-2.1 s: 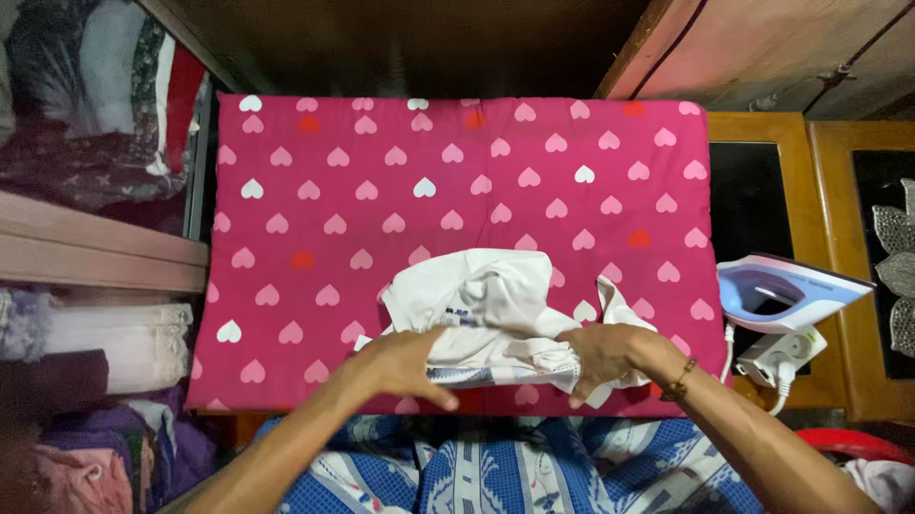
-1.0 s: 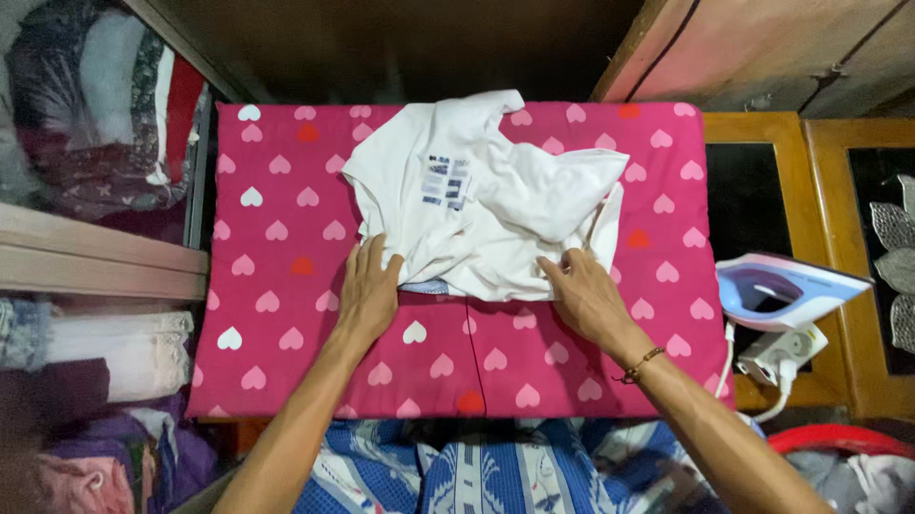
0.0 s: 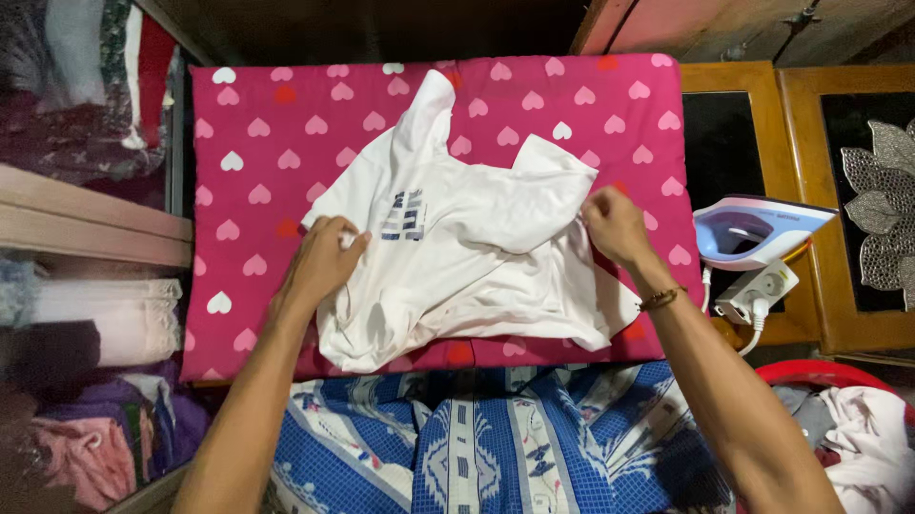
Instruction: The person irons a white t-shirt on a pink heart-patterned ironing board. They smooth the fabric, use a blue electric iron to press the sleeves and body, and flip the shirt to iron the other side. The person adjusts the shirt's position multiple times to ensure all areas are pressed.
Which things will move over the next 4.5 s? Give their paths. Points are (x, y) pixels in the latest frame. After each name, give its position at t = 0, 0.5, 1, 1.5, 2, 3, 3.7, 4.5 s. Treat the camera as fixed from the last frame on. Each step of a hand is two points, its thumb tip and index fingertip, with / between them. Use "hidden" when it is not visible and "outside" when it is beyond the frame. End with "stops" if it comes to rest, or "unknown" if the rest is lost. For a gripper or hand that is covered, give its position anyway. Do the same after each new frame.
white t-shirt with blue print: (465, 246) (473, 257) (470, 247) (476, 246) (476, 200) (486, 186) (479, 177) (489, 175)
left hand: (368, 237)/(354, 234) (415, 179)/(387, 144) (349, 159)/(339, 158) (394, 160)/(397, 156) (381, 113)/(324, 74) (407, 89)/(407, 73) (435, 158)/(420, 129) (412, 320)/(409, 314)
right hand: (584, 205)/(589, 204) (566, 213)/(556, 178) (587, 156)/(612, 148) (582, 173)/(578, 158) (581, 121)/(634, 96) (630, 93)/(626, 84) (600, 133)/(637, 95) (656, 239)/(665, 225)

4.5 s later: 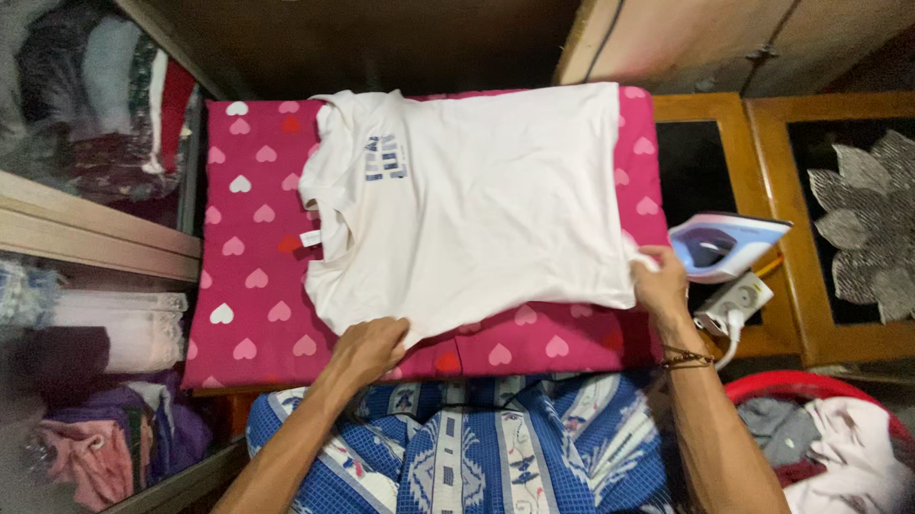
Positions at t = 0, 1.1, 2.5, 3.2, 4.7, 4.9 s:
white t-shirt with blue print: (472, 208) (473, 227) (484, 223) (471, 217) (457, 207) (460, 214)
left hand: (401, 341)/(398, 335) (427, 318)/(420, 321) (325, 256)/(318, 253) (297, 237)/(285, 237) (299, 250)/(289, 259) (321, 287)/(309, 295)
right hand: (630, 265)/(639, 253) (596, 295)/(613, 268) (403, 287)/(426, 287) (410, 275)/(420, 274) (369, 283)/(370, 274) (360, 366)/(385, 350)

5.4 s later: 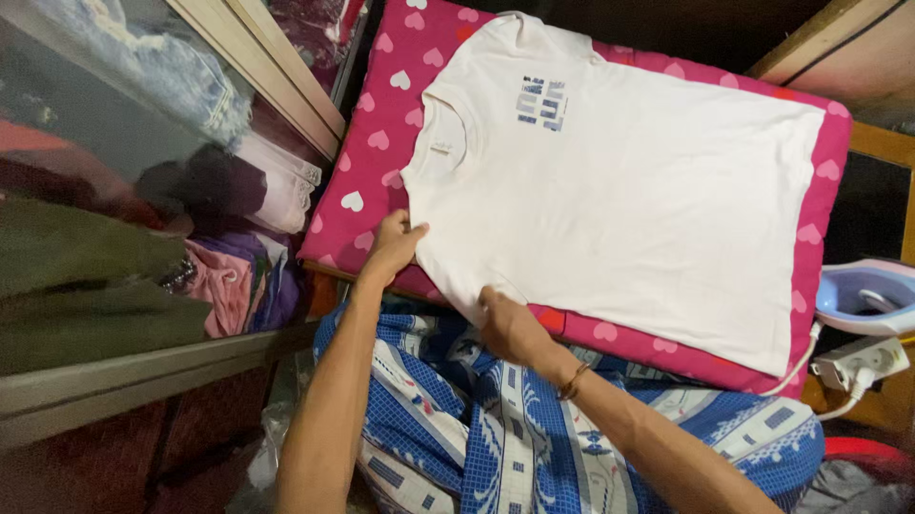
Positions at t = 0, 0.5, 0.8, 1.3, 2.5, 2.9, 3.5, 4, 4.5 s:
white t-shirt with blue print: (608, 200) (614, 196) (630, 202) (639, 237) (625, 221) stops
blue and white electric iron: (869, 297) (869, 297) (869, 297) (869, 297) (745, 292) (687, 315) (703, 332) (701, 344) (722, 345)
left hand: (428, 223)/(422, 219) (411, 229)/(399, 227) (543, 264)/(536, 257) (704, 378)/(720, 360) (595, 304)/(588, 263) (577, 311)/(572, 267) (610, 329)/(609, 282) (630, 342)/(637, 294) (635, 339)/(641, 299)
right hand: (486, 313)/(482, 297) (511, 351)/(512, 335) (614, 318)/(619, 321) (738, 375)/(737, 381) (772, 294)/(785, 275) (698, 306)/(698, 301) (716, 320)/(729, 310) (707, 335)/(714, 325) (729, 331)/(738, 322)

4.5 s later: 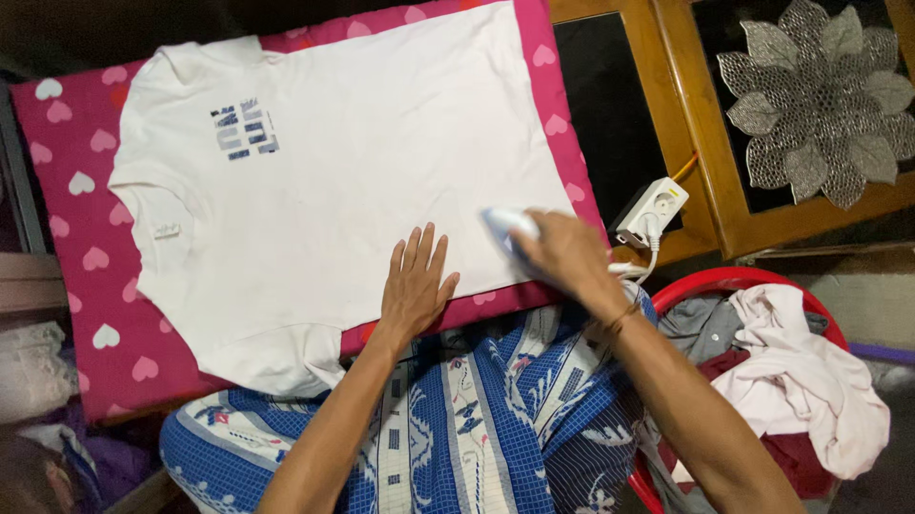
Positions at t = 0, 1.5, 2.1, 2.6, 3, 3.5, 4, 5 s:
white t-shirt with blue print: (343, 188) (327, 178) (332, 168) (337, 169) (333, 169) (339, 171) (342, 170) (352, 183)
blue and white electric iron: (526, 241) (249, 233) (219, 262) (215, 283) (281, 232) (236, 252) (206, 274) (354, 295)
left hand: (457, 278)/(443, 237) (192, 275)/(189, 283) (196, 267)/(194, 269) (190, 266)/(190, 264) (181, 269)/(180, 267) (187, 271)/(187, 269) (187, 267)/(187, 266) (287, 267)/(244, 246)
right hand: (511, 232)/(523, 216) (204, 224)/(229, 211) (183, 276)/(200, 257) (181, 305)/(191, 282) (240, 223)/(256, 204) (200, 254)/(214, 234) (171, 290)/(184, 271) (327, 312)/(328, 284)

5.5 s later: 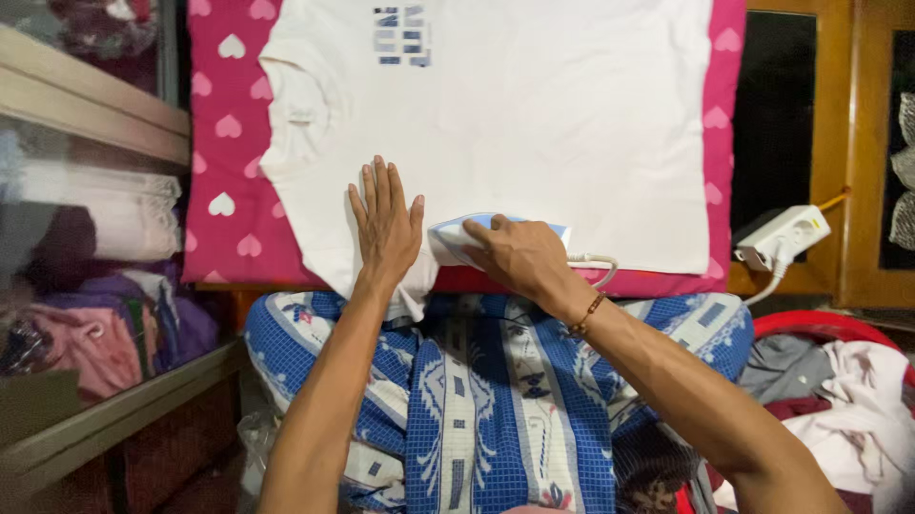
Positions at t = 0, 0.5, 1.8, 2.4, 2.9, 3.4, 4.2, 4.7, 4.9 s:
blue and white electric iron: (495, 241) (577, 243) (619, 222) (630, 226) (528, 206) (477, 157) (549, 246) (567, 241) (584, 229)
left hand: (421, 202)/(389, 166) (472, 215)/(445, 175) (549, 226)/(535, 181) (508, 226)/(492, 181) (416, 220)/(388, 176) (404, 208)/(373, 171) (479, 218)/(461, 178) stops
right hand: (465, 249)/(469, 225) (558, 235)/(566, 217) (610, 208)/(616, 194) (623, 206)/(635, 189) (513, 190)/(525, 173) (452, 139)/(466, 130) (530, 245)/(536, 224) (545, 240)/(546, 220) (563, 222)/(571, 200)

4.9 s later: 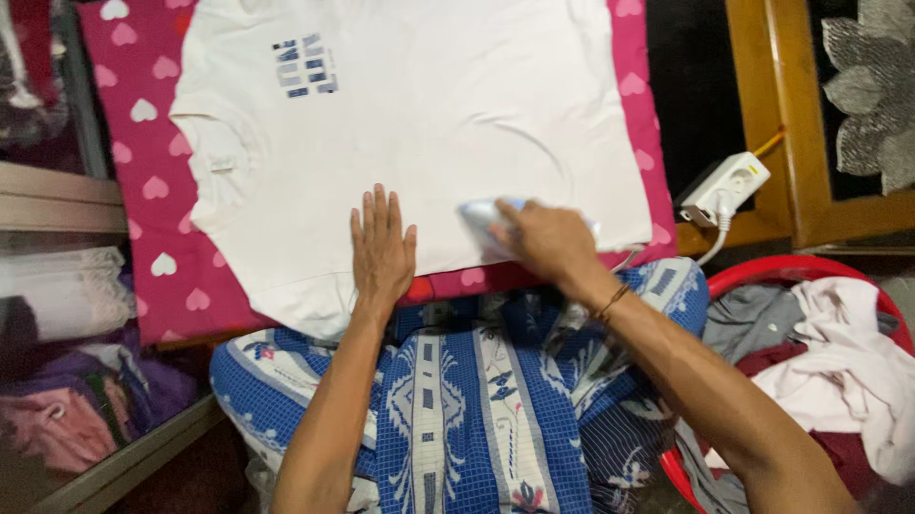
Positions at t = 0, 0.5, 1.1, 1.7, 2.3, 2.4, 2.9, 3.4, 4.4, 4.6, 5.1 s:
blue and white electric iron: (515, 230) (543, 218) (572, 197) (502, 155) (568, 129) (577, 136) (527, 121) (455, 98) (380, 54) (402, 79) (422, 62)
left hand: (414, 230)/(391, 193) (488, 224)/(465, 181) (488, 219)/(465, 176) (438, 168)/(413, 128) (470, 156)/(446, 117) (487, 159)/(465, 118) (441, 118)/(414, 79) (374, 92)/(346, 58) (335, 95)/(304, 66) (335, 91)/(304, 64) (359, 79)/(332, 46)
right hand: (490, 227)/(499, 202) (527, 214)/(536, 197) (560, 180)/(573, 163) (484, 145)/(499, 135) (561, 106)/(580, 95) (567, 110)/(588, 91) (512, 121)/(526, 106) (437, 88)/(448, 77) (356, 29)/(376, 29) (381, 70)/(400, 55) (394, 42)/(413, 30)

